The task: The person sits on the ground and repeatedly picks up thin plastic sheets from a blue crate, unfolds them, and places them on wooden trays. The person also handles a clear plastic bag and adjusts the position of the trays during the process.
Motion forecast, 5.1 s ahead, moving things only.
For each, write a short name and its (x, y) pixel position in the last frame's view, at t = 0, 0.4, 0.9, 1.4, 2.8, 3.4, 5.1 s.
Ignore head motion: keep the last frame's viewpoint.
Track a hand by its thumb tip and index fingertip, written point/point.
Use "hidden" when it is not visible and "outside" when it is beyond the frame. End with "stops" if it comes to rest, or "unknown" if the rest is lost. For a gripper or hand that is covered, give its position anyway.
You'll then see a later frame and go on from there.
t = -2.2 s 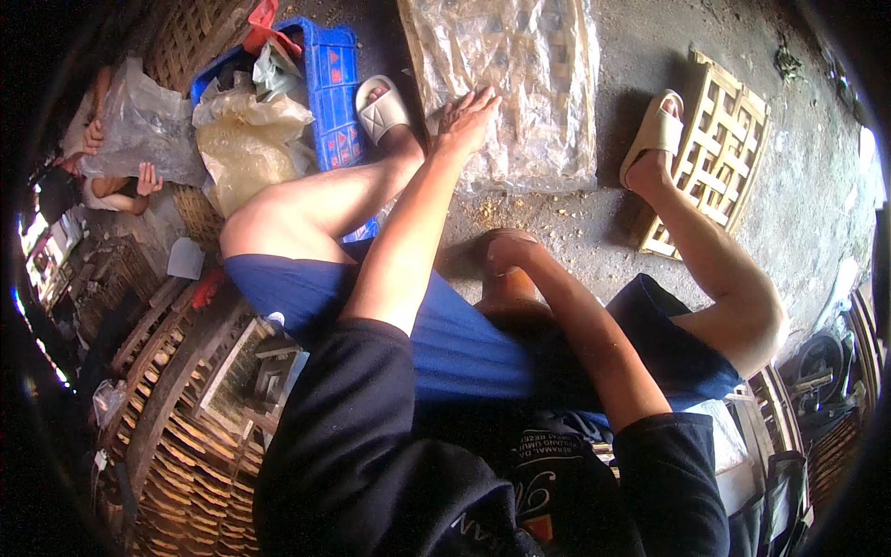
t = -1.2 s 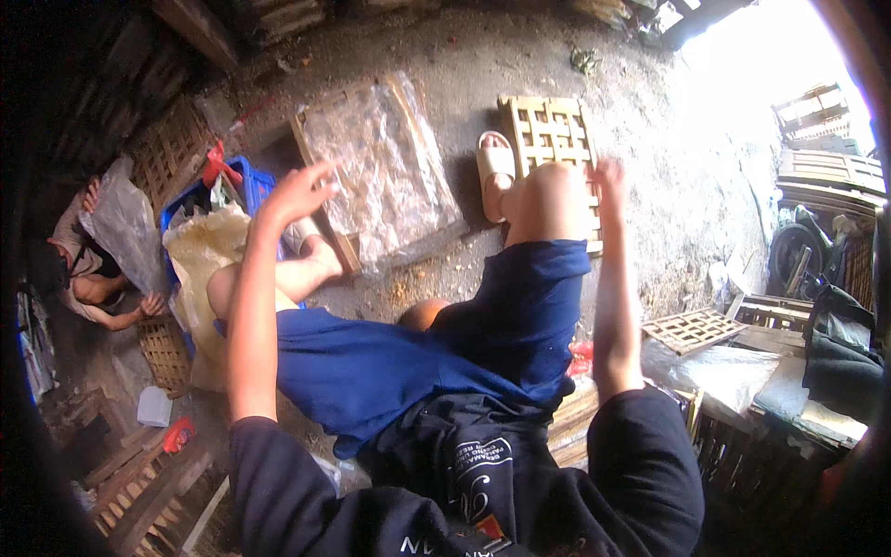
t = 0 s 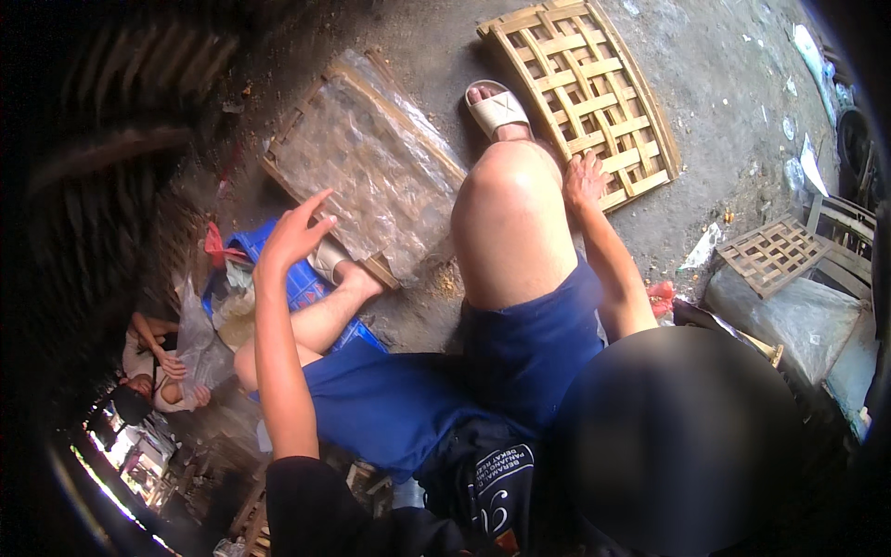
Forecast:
woven bamboo lattice tray: (588, 102) (629, 35) outside (380, 127) (337, 166) (391, 173) (362, 173)
yellowish translucent plastic sheet: (234, 323) (234, 323) (234, 323) (234, 323) (234, 323) (234, 323) (290, 302)
left hand: (333, 220)/(329, 190) (315, 214)/(307, 182) (294, 219)/(279, 185) (275, 207)/(262, 182) (238, 225)/(236, 213) (212, 204)/(192, 193) (317, 361)/(312, 356)
right hand: (574, 172)/(579, 165) (667, 89)/(666, 84) outside (477, 100)/(476, 95) (394, 97)/(423, 118) (417, 125)/(443, 136) (406, 211)/(390, 186)

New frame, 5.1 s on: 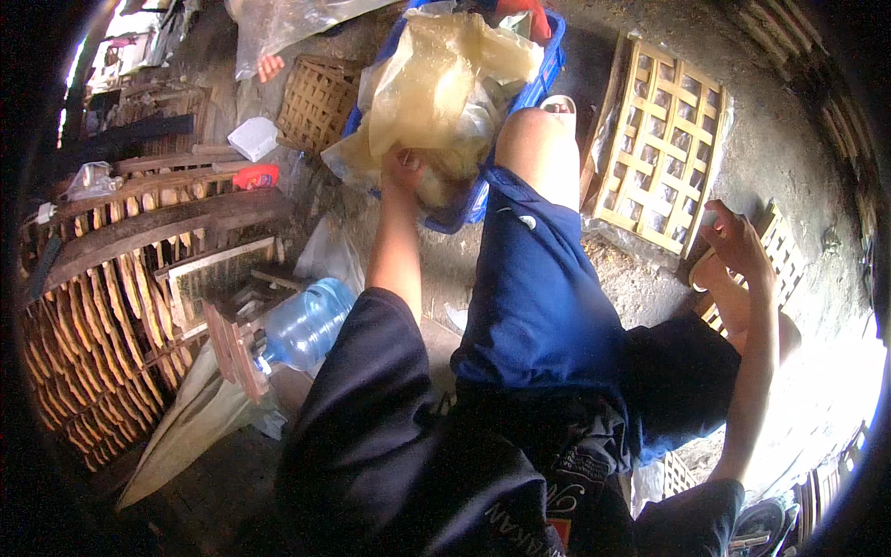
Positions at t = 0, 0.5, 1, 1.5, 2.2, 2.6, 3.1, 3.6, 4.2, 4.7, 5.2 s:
yellowish translucent plastic sheet: (432, 91) (352, 60) outside (830, 224) (834, 224) (822, 254) (831, 252) (805, 300) (753, 397) (720, 380) (726, 379)
left hand: (396, 150)/(394, 142) (311, 122)/(322, 105) outside (777, 186)/(785, 181) (770, 204)/(785, 217) (768, 214)/(788, 211) (780, 196)/(763, 162) (784, 246)/(791, 243) (745, 338)/(766, 348) (720, 326)/(733, 339) (720, 353)/(726, 337)
right hand: (704, 226)/(708, 202) (701, 221)/(704, 197) (751, 228)/(759, 210) (776, 240)/(777, 241) (790, 233)/(824, 225) (800, 249)/(805, 247) (821, 274)/(825, 272) (789, 335)/(791, 334) (753, 394)/(772, 395) (712, 390)/(729, 378) (710, 394)/(722, 383)

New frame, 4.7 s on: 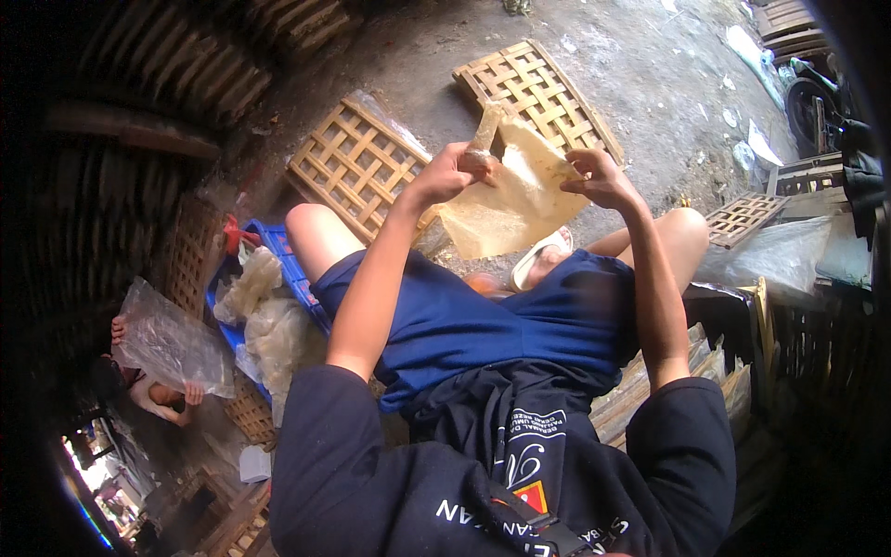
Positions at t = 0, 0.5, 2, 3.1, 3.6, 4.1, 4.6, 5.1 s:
yellowish translucent plastic sheet: (512, 192) (519, 181) (514, 220) (510, 206) (515, 204) (510, 202) (510, 191) (495, 183)
left hand: (470, 182)/(495, 164) (509, 180)/(506, 167) (529, 183)/(527, 179) (516, 173)/(511, 179) (517, 174)/(514, 181) (511, 162)/(507, 173) (504, 149)/(499, 164) (462, 124)/(462, 140)
right hand: (565, 188)/(565, 162) (564, 193)/(565, 173) (548, 202)/(553, 190) (537, 199)/(547, 191) (535, 198)/(541, 178) (546, 198)/(552, 185) (543, 186)/(549, 171) (561, 184)/(554, 177)

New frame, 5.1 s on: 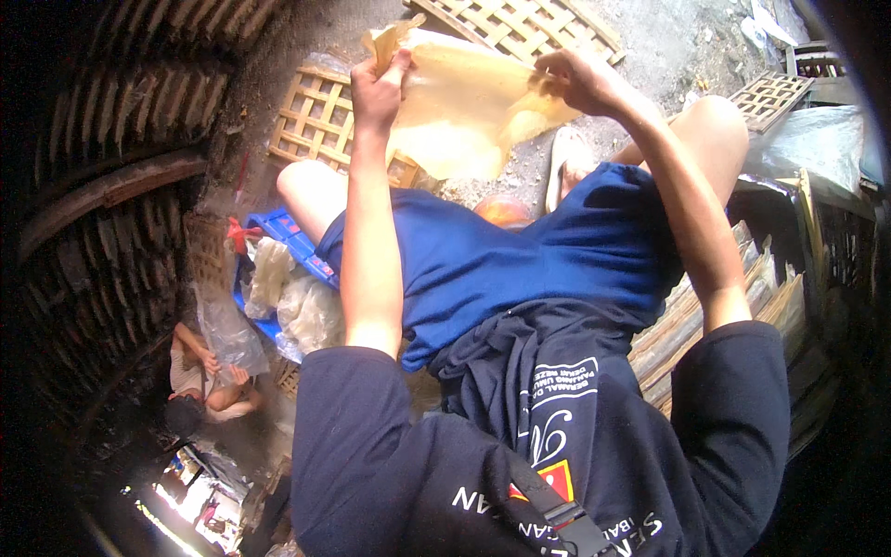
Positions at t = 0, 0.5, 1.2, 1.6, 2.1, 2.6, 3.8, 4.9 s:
yellowish translucent plastic sheet: (466, 100) (481, 77) (497, 150) (478, 104) (499, 119) (465, 110) (408, 108) (478, 81)
left hand: (406, 49)/(413, 65) (430, 51)/(378, 24) (497, 85)/(496, 81) (441, 52)/(446, 62) (493, 73)/(488, 65) (420, 48)/(427, 49) (269, 87)/(276, 84) (499, 99)/(478, 61)
right hand: (547, 83)/(537, 77) (555, 66)/(553, 56) (520, 79)/(519, 65) (522, 88)/(521, 77) (507, 81)/(505, 66) (510, 87)/(504, 81) (544, 85)/(541, 70) (518, 56)/(509, 53)

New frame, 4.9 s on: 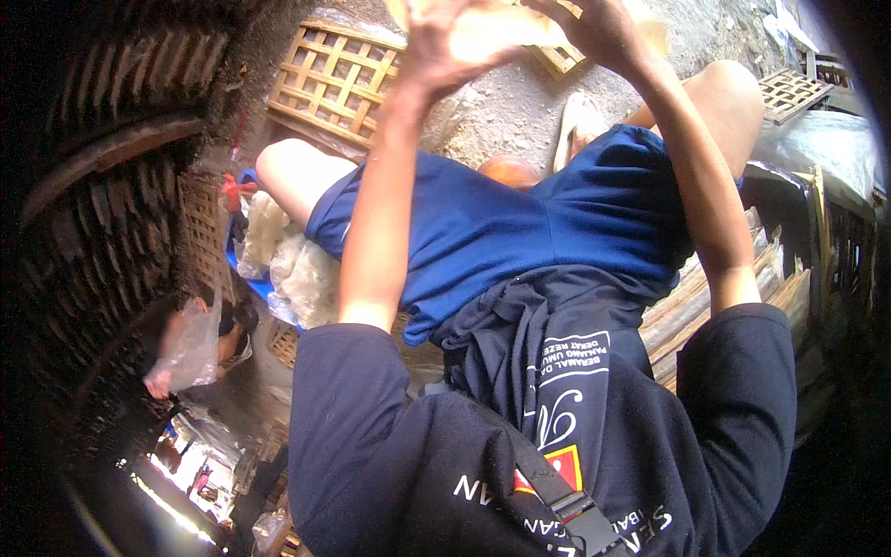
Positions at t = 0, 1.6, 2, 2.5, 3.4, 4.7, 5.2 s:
yellowish translucent plastic sheet: (494, 25) (470, 81) (471, 73) (448, 57) (440, 59) (428, 37) (442, 19)
left hand: (516, 44)/(495, 5) outside (345, 9)/outside (313, 27)/(314, 33) (301, 38)/(307, 45) (305, 34)/(312, 36) (344, 28)/(320, 20)
right hand: (538, 3)/outside (515, 54)/(512, 21) (515, 48)/(515, 33) (528, 25)/(540, 9) (530, 23)/(542, 10) (543, 33)/(556, 18) (564, 12)/outside

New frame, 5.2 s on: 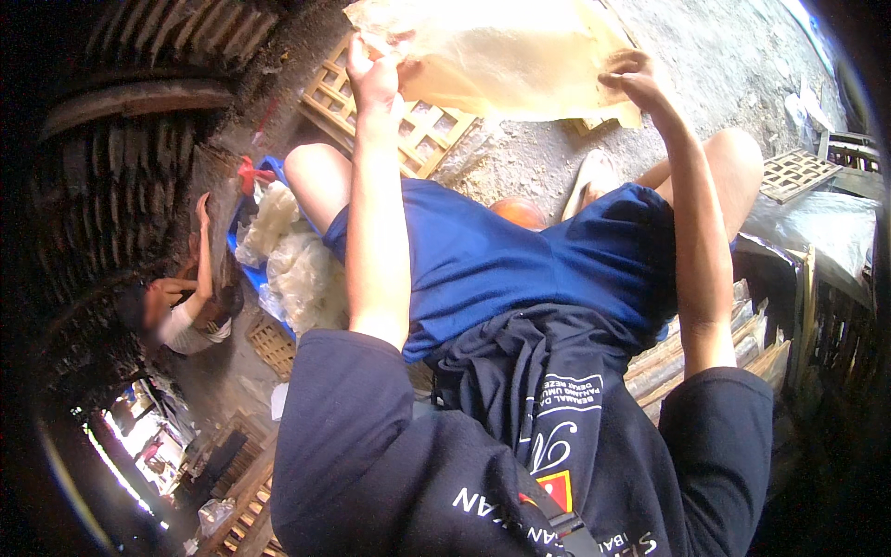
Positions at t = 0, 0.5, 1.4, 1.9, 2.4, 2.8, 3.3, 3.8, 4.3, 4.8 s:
yellowish translucent plastic sheet: (494, 58) (496, 81) (554, 127) (514, 112) (510, 101) (515, 101) (488, 75) (511, 97) (523, 83) (502, 74)
left hand: (403, 44)/(383, 31) (372, 57)/(343, 43) (545, 86)/(524, 44) (499, 89)/(512, 55) (451, 82)/(471, 40) (456, 78)/(472, 38) (437, 65)/(431, 24) (460, 83)/(484, 38) (471, 97)/(510, 82) (461, 81)/(493, 64)
right hand: (604, 74)/(610, 60) (598, 76)/(603, 68) (576, 67)/(558, 53) (558, 76)/(543, 42) (554, 63)/(554, 35) (543, 83)/(536, 62) (533, 149)/(511, 102) (530, 110)/(539, 48) (557, 47)/(597, 21) (578, 44)/(580, 39)

